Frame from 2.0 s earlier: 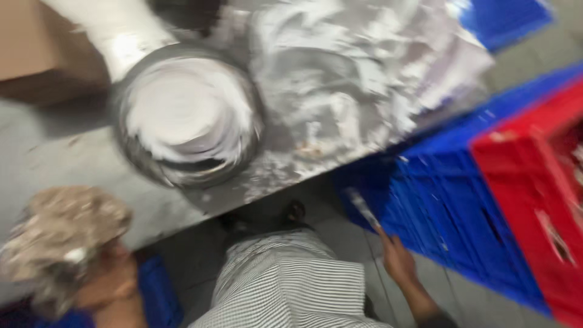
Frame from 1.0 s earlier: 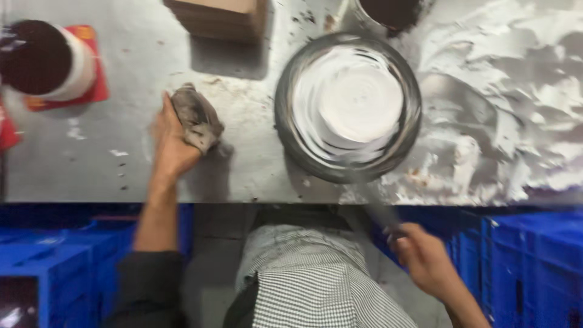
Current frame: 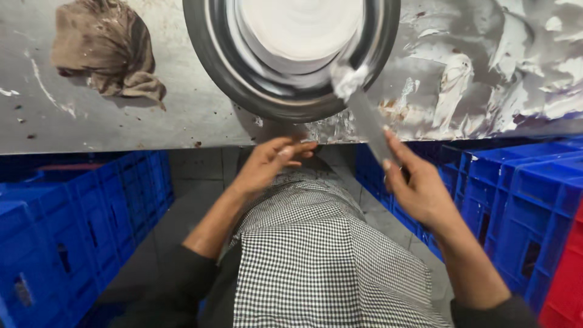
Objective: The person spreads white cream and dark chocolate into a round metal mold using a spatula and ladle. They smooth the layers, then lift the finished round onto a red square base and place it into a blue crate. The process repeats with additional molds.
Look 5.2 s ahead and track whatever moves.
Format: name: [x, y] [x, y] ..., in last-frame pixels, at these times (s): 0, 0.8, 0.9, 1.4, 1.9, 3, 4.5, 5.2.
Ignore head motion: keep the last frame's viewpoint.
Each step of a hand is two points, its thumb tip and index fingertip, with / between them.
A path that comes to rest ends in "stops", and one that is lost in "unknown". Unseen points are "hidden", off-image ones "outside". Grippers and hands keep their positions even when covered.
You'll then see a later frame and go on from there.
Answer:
long spatula with black handle: [372, 132] [385, 58] [373, 51] [348, 68] [341, 74] [406, 122] [137, 115] [187, 51]
round metal turntable: [291, 27] [295, 18] [295, 17] [295, 20] [304, 17] [309, 8] [309, 8] [289, 14]
round white-frosted cake: [299, 20] [298, 4] [296, 6] [303, 17] [306, 19] [300, 49] stops
left hand: [286, 151]/[296, 149] [321, 160]/[334, 142] [315, 159]/[326, 144] [308, 150]/[317, 134] [312, 153]/[321, 137] [284, 163]/[296, 146] [229, 141]/[233, 121] [243, 89]/[255, 77]
right hand: [389, 171]/[390, 136] [395, 143]/[406, 96] [383, 134]/[389, 81] [360, 144]/[365, 93] [356, 152]/[356, 101] [396, 142]/[414, 123] outside outside

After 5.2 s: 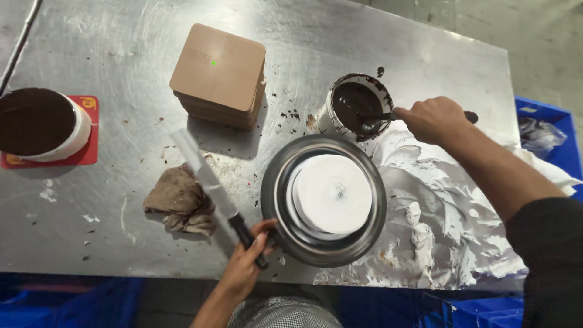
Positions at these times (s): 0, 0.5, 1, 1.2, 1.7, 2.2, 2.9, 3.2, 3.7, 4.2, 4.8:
long spatula with black handle: [219, 199] [221, 225] [234, 221] [215, 242] [207, 238] [196, 227] [274, 226] [304, 225] [351, 224] [340, 242] [334, 248]
round metal turntable: [323, 200] [323, 225] [321, 230] [321, 230] [321, 230] [321, 230] [321, 230] [321, 230] [305, 208] stops
round white-frosted cake: [332, 194] [332, 194] [332, 194] [332, 194] [332, 194] [332, 194] [332, 194] [332, 194] [311, 206] [309, 203] [311, 209]
chocolate-coated metal ladle: [392, 117] [403, 119] [396, 124] [398, 131] [418, 163] [385, 230] [366, 157] [324, 110] hidden hidden hidden
left hand: [258, 234]/[269, 224] [268, 269]/[278, 264] [271, 263]/[283, 257] [255, 278]/[261, 258] [272, 274]/[277, 253] [261, 269]/[263, 246] [210, 257]/[217, 248] unknown
right hand: [413, 122]/[398, 116] [433, 123]/[421, 120] [424, 148]/[419, 140] [419, 163]/[413, 155] [441, 193]/[431, 182] [432, 269]/[427, 242] [351, 171]/[343, 156] [249, 285]/[238, 259] [372, 285]/[369, 249] [361, 300]/[355, 263] [357, 305]/[352, 266]

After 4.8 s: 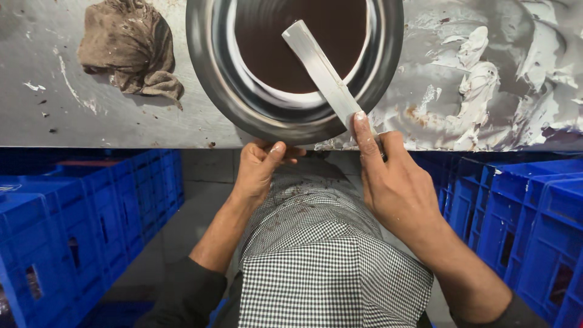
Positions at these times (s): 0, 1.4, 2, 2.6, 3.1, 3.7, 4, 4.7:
long spatula with black handle: [335, 91] [371, 115] [332, 113] [310, 177] [416, 194] [447, 12] [287, 76] [418, 17]
round metal turntable: [295, 41] [294, 39] [294, 39] [294, 39] [294, 39] [297, 44] [293, 58] [285, 48]
left hand: [280, 144]/[290, 140] [355, 164]/[382, 113] [317, 150]/[335, 99] [299, 201]/[317, 160] [382, 227]/[431, 203] [309, 127]/[309, 117] [306, 122]/[308, 117] [216, 87]/[213, 93]
right hand: [365, 163]/[358, 113] [336, 164]/[385, 84] [305, 154]/[338, 77] [294, 209]/[320, 141] [380, 227]/[417, 154] [561, 85]/[526, 66] [365, 75]/[344, 67] [444, 24]/[406, 0]

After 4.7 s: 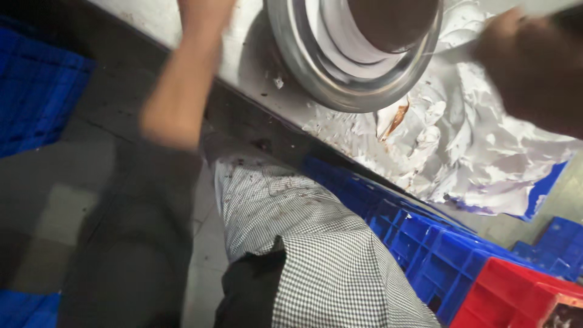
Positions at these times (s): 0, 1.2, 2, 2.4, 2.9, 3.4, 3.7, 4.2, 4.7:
long spatula with black handle: [460, 52] [328, 215] [383, 81] [322, 55] outside [196, 87] [179, 32] outside outside
round white-frosted cake: [383, 23] [383, 23] [373, 4] outside outside outside outside hidden hidden
red square cake board: hidden hidden [244, 59] [173, 24] outside outside outside hidden hidden
right hand: [476, 64]/[457, 38] [322, 216]/[335, 205] [386, 101]/[390, 72] [332, 80]/[326, 48] [198, 14]/outside [229, 105]/[198, 98] [208, 59]/[187, 49] [221, 9]/outside [318, 43]/outside

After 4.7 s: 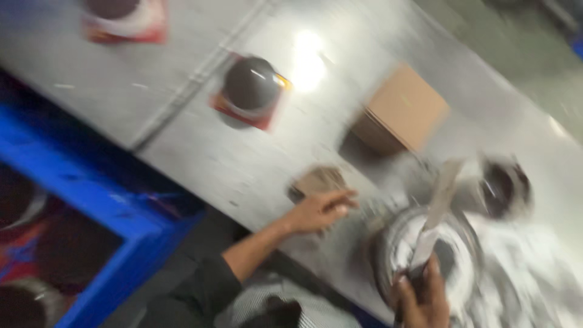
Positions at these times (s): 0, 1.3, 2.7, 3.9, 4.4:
long spatula with black handle: [432, 228] outside outside outside outside
left hand: [344, 203]/[354, 183] [260, 319]/[253, 307] [320, 311]/[326, 305] outside outside
right hand: [399, 279]/[421, 251] outside outside outside outside

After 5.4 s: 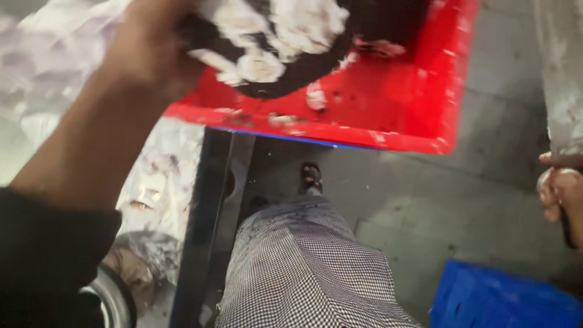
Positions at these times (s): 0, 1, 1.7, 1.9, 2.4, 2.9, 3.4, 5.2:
long spatula with black handle: [563, 100] [101, 197] [141, 263] [143, 258] [113, 287] [166, 234] [267, 199] hidden
round metal turntable: [105, 305] [82, 297] [69, 313] stops
chocolate sponge round with cream blobs: [269, 36] [73, 305] [76, 298] [77, 294] [51, 324] [56, 326] stops
left hand: outside outside [115, 296]/outside [115, 292]/outside outside [82, 295]/[115, 240] [171, 230]/[237, 196] outside
right hand: [509, 193]/[518, 176] [141, 220]/[147, 217] [164, 262]/[134, 257] [171, 252]/[142, 241] [148, 282]/[124, 284] [184, 248]/[201, 250] [277, 204]/[282, 217] unknown

